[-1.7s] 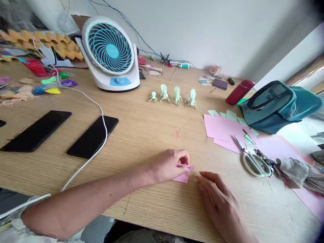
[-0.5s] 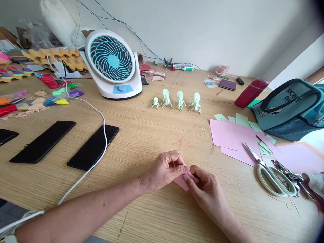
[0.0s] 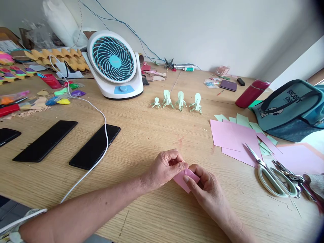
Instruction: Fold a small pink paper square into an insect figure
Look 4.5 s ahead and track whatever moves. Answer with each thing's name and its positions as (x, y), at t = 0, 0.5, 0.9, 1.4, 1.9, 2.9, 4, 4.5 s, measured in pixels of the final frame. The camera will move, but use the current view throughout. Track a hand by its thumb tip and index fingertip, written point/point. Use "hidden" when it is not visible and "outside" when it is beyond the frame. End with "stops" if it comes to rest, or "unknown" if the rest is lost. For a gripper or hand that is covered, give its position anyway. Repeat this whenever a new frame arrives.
small folded pink paper: (185, 180) (185, 180) (185, 180) (187, 182) (188, 186) (196, 196) stops
left hand: (190, 164)/(181, 171) (188, 162)/(182, 171) (187, 160)/(190, 166) (192, 172)/(193, 173) (192, 177)/(189, 175) (193, 194)/(190, 189) (193, 190)/(192, 189) (193, 193)/(191, 190)
right hand: (183, 176)/(186, 183) (183, 177)/(187, 184) (184, 175)/(188, 184) (189, 174)/(188, 185) (188, 179)/(187, 187) (192, 189)/(187, 188) stops

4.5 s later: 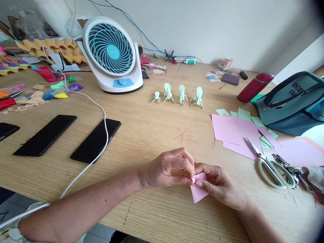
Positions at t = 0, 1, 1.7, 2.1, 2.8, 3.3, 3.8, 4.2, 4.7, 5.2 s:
small folded pink paper: (198, 188) (199, 190) (199, 189) (199, 189) (198, 180) (202, 168) (199, 171) (199, 172) (199, 177) (198, 178)
left hand: (195, 185)/(193, 182) (198, 187)/(196, 180) (198, 185)/(195, 180) (198, 185)/(194, 180) (197, 179)/(193, 172) (195, 171)/(192, 167) (193, 166)/(191, 167) (194, 170)/(190, 171) (194, 172)/(194, 171) (195, 175)/(194, 174)
right hand: (194, 182)/(190, 182) (194, 183)/(191, 183) (193, 183)/(190, 183) (194, 183)/(190, 182) (193, 174)/(189, 173) (195, 167)/(195, 166) (195, 168)/(191, 168) (196, 166)/(191, 167) (197, 166)/(190, 170) (196, 169)/(190, 173)

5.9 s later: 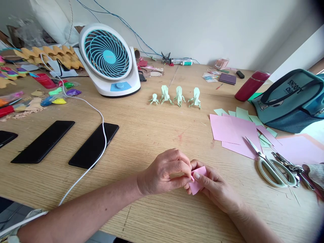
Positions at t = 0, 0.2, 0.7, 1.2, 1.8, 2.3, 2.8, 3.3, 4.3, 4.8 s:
small folded pink paper: (196, 181) (197, 180) (197, 179) (198, 177) (194, 175) (194, 174) (190, 176) (189, 175) (193, 169) (193, 168)
left hand: (194, 181)/(191, 180) (194, 183)/(191, 182) (194, 179)/(193, 180) (193, 177)/(192, 175) (191, 167)/(187, 169) (189, 163)/(183, 167) (193, 166)/(186, 168) (190, 166)/(186, 168) (189, 168)/(192, 167) (190, 166)/(190, 164)
right hand: (194, 173)/(188, 176) (194, 172)/(188, 176) (194, 171)/(189, 179) (193, 166)/(184, 174) (191, 168)/(179, 167) (193, 164)/(189, 171) (188, 172)/(186, 173) (186, 171)/(185, 172) (187, 171)/(183, 169) (184, 173)/(184, 173)

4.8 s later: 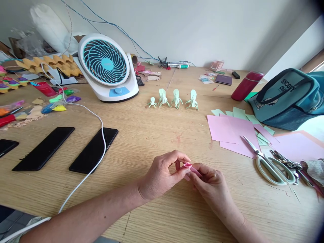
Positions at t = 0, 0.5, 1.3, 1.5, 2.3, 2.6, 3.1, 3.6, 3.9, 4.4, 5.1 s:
small folded pink paper: (191, 169) (193, 171) (191, 173) (191, 174) (191, 172) (192, 176) (192, 183) (195, 177) (189, 174) (189, 176) (188, 179)
left hand: (188, 167)/(188, 165) (191, 169)/(188, 171) (188, 170)/(183, 173) (190, 169)/(183, 172) (194, 172)/(187, 173) (193, 175)/(193, 176) (192, 184)/(195, 185) (191, 179)/(195, 180) (189, 164)/(187, 172) (192, 171)/(181, 175) (191, 167)/(184, 173)
right hand: (183, 174)/(183, 174) (183, 173)/(187, 179) (182, 175)/(188, 184) (183, 174)/(188, 184) (185, 174)/(185, 178) (189, 176)/(184, 174) (192, 178)/(185, 173) (189, 177)/(185, 179) (186, 174)/(187, 182) (183, 175)/(189, 187) (183, 176)/(188, 187)

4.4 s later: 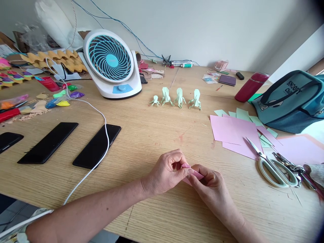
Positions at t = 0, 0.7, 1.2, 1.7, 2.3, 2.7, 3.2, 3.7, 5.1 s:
left hand: (195, 170)/(184, 173) (193, 165)/(186, 172) (193, 164)/(187, 171) (194, 165)/(186, 171) (195, 168)/(186, 168) (192, 164)/(184, 168) (192, 166)/(186, 168) (192, 164)/(184, 170) (186, 162)/(191, 162)
right hand: (186, 173)/(191, 185) (185, 174)/(190, 186) (186, 172)/(188, 180) (187, 172)/(189, 181) (187, 170)/(191, 179) (189, 168)/(191, 178) (188, 169)/(189, 176) (189, 169)/(192, 177) (192, 167)/(193, 174)

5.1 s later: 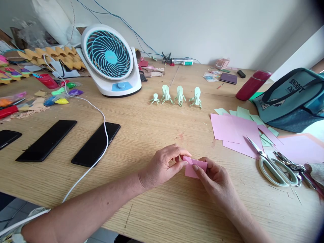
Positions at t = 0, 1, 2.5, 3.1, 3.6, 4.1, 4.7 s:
small folded pink paper: (194, 168) (194, 172) (193, 170) (194, 173) (193, 174) (195, 172) (195, 175)
left hand: (186, 160)/(191, 160) (186, 166)/(185, 169) (180, 177)/(182, 176) (184, 181)/(193, 169) (182, 183)/(185, 177) (183, 176)/(193, 169) (183, 175)/(189, 175)
right hand: (192, 166)/(193, 173) (191, 168)/(190, 169) (199, 180)/(187, 174) (198, 185)/(186, 177) (199, 185)/(190, 184) (202, 180)/(192, 176) (199, 183)/(189, 179)

